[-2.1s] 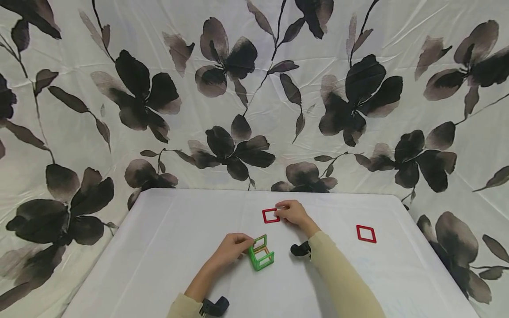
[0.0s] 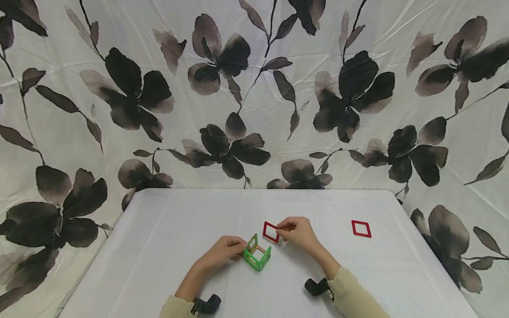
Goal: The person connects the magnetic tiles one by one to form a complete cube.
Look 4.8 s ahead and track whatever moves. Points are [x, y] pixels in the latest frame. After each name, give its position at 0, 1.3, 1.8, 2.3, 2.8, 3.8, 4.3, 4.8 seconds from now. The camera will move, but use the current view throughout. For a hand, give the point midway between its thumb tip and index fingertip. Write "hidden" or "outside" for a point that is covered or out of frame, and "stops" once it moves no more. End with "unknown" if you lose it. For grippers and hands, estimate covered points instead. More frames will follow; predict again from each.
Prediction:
red square magnetic tile: [271, 232] [264, 244] [260, 245] stops
left hand: [242, 246] [241, 247] [241, 247] [242, 252] [241, 253] [242, 257] [241, 254] [243, 248]
right hand: [269, 229] [262, 241] [257, 242] [254, 241] [253, 240] [257, 257] [257, 249] [256, 241]

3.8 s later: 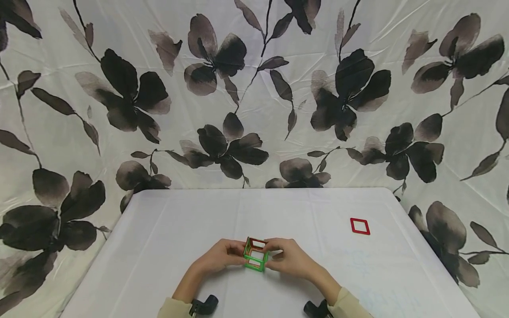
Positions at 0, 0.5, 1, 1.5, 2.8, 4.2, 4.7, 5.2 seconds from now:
red square magnetic tile: [360, 226] [360, 226] [360, 226] [360, 226] [360, 226] [359, 225] [357, 225] [334, 226]
right hand: [256, 256] [256, 249] [255, 240] [255, 239] [338, 212] [352, 225] [348, 225] [327, 226]

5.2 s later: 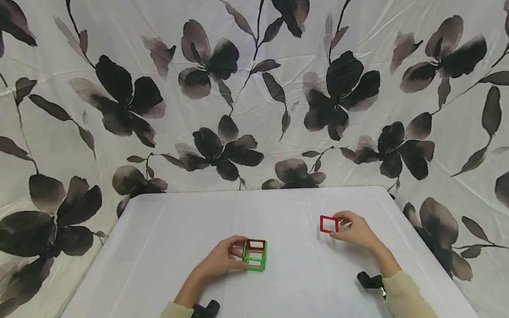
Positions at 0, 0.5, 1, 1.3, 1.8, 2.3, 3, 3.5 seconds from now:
red square magnetic tile: [329, 224] [299, 230] [275, 237] [266, 242] [260, 245] [258, 248] stops
right hand: [323, 225] [293, 231] [270, 238] [261, 242] [255, 246] stops

